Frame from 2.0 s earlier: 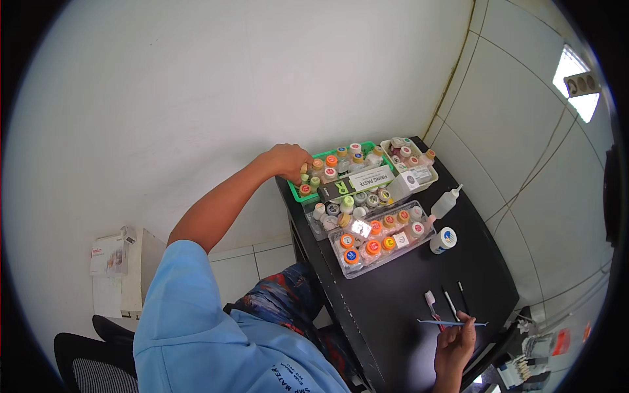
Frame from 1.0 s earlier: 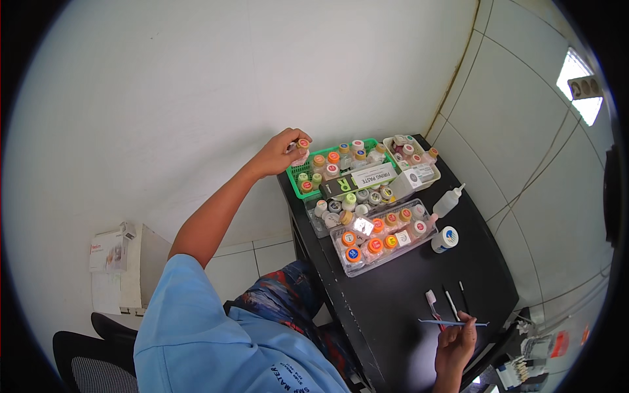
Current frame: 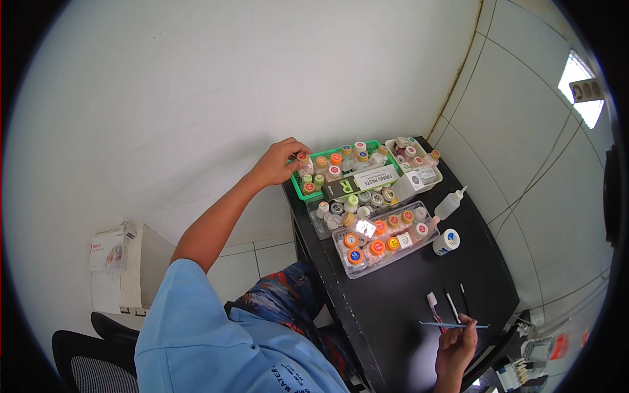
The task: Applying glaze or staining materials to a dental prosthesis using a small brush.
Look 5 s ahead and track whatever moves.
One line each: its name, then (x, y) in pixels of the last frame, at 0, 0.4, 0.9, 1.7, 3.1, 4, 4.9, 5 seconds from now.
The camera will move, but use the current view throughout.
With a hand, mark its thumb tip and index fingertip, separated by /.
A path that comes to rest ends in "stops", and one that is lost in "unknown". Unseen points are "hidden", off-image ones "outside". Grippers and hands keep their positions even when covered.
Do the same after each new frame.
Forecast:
small bottle with tan cap and red sticker: (304, 163) (306, 166) (308, 167) (306, 163) hidden (315, 169) stops
clear pink-powder bottle with white flip cap: (334, 174) (334, 174) (334, 174) (334, 174) (334, 174) (380, 197) (388, 305) (390, 304)
left hand: (300, 166)/(308, 154) (301, 168)/(306, 157) (302, 168)/(306, 160) (301, 163)/(307, 152) (324, 174)/(345, 165) (374, 173)/(397, 172) (396, 290)/(397, 304) (396, 309)/(400, 303)

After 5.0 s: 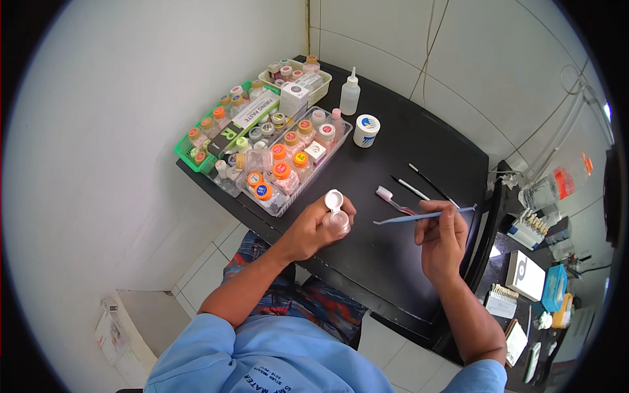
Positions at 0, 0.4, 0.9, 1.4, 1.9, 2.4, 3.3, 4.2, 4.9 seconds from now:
clear pink-powder bottle with white flip cap: (336, 221) (343, 234) (348, 241) (351, 248) (351, 248) (353, 252) (353, 241) (351, 242) (357, 234)
thin blue plastic spatula: (426, 216) (399, 254) (381, 264) (389, 253) (390, 258) (387, 262) (397, 253) (399, 248) (404, 243)
left hand: (347, 224)/(350, 216) (351, 249)/(355, 222) (357, 262)/(368, 225) (356, 266)/(366, 232) (355, 268)/(369, 236) (355, 270)/(374, 238) (360, 265)/(354, 227) (362, 270)/(356, 233) (361, 253)/(354, 218)
right hand: (452, 206)/(423, 205) (390, 264)/(390, 247) (361, 271)/(367, 250) (371, 254)/(368, 248) (370, 257)/(368, 251) (370, 261)/(370, 255) (397, 253)/(393, 250) (392, 248)/(382, 246) (408, 243)/(399, 239)

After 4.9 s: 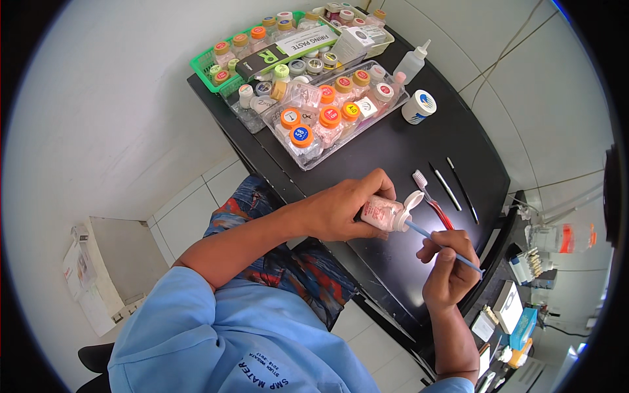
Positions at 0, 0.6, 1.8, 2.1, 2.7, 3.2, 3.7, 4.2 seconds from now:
thin blue plastic spatula: (438, 243) (437, 242) (439, 234) (440, 246) (416, 251) (431, 258) (422, 261) (428, 264)
left hand: (384, 236)/(388, 197) (385, 238)/(383, 197) (383, 242)/(388, 201) (380, 248)/(401, 202) (377, 243)/(388, 204) (380, 240)/(386, 200) (384, 237)/(390, 202) (381, 243)/(383, 207)
right hand: (444, 245)/(433, 236) (439, 243)/(429, 228) (439, 238)/(425, 229) (434, 241)/(424, 234) (397, 252)/(407, 240) (413, 252)/(418, 246) (404, 259)/(411, 247) (409, 259)/(413, 250)

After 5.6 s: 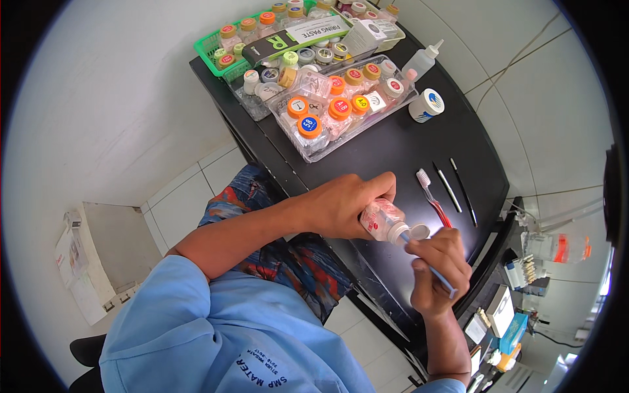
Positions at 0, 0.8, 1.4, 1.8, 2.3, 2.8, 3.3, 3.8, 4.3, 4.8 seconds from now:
clear pink-powder bottle with white flip cap: (384, 221) (389, 218) (371, 218) (367, 219) (368, 220) (383, 227) (378, 228) (377, 222) (381, 226) (383, 227)
thin blue plastic spatula: (425, 261) (440, 254) (424, 261) (428, 261) (412, 256) (432, 254) (431, 257) (409, 258) (414, 262) (422, 255)
left hand: (380, 238)/(384, 202) (382, 243)/(389, 204) (365, 241)/(384, 204) (362, 239)/(379, 202) (359, 239)/(381, 206) (372, 242)/(396, 213) (360, 245)/(392, 220) (371, 243)/(391, 211) (367, 245)/(400, 221) (365, 239)/(398, 220)
right hand: (406, 257)/(411, 247) (422, 251)/(428, 242) (403, 257)/(410, 244) (407, 258)/(419, 248) (395, 255)/(402, 245) (413, 249)/(415, 244) (408, 255)/(415, 247) (394, 255)/(404, 246) (394, 256)/(403, 249) (401, 246)/(415, 243)

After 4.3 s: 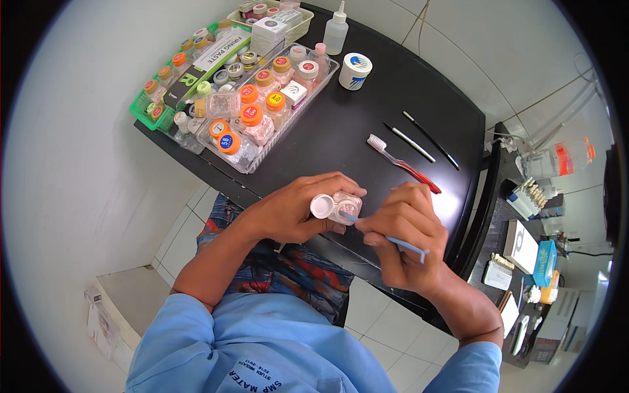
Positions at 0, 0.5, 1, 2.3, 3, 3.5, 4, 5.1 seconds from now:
thin blue plastic spatula: (382, 235) (389, 225) (402, 225) (412, 205) (400, 208) (400, 208) (398, 214) (399, 206)
left hand: (339, 231)/(363, 196) (335, 226)/(361, 196) (342, 231)/(351, 192) stops
right hand: (360, 235)/(364, 225) (363, 222)/(375, 215) (367, 241)/(387, 218) (404, 207)/(393, 203) (389, 205)/(380, 205) (379, 208)/(377, 205) (375, 216)/(376, 210) (392, 203)/(384, 196)

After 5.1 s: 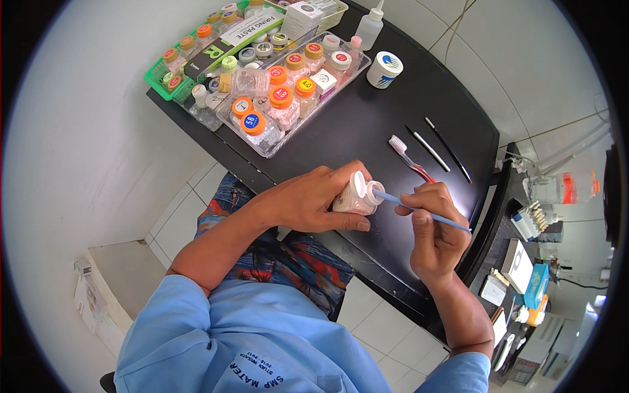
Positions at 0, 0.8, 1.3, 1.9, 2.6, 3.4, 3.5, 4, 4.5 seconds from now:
thin blue plastic spatula: (419, 210) (413, 204) (413, 197) (423, 201) (420, 205) (426, 201) (423, 203) (424, 200) (426, 208)
left hand: (364, 228)/(364, 190) (361, 240)/(364, 201) (363, 239)/(365, 194) (358, 237)/(362, 187) (362, 234)/(367, 195) (361, 230)/(376, 176) (363, 229)/(370, 178) (359, 222)/(365, 181) (362, 225)/(373, 183)
right hand: (413, 206)/(405, 198) (408, 199)/(390, 203) (420, 187)/(402, 195) (432, 200)/(411, 204) (410, 204)/(395, 199) (427, 197)/(408, 193) (423, 199)/(404, 198) (426, 197)/(409, 196) (428, 204)/(410, 199)

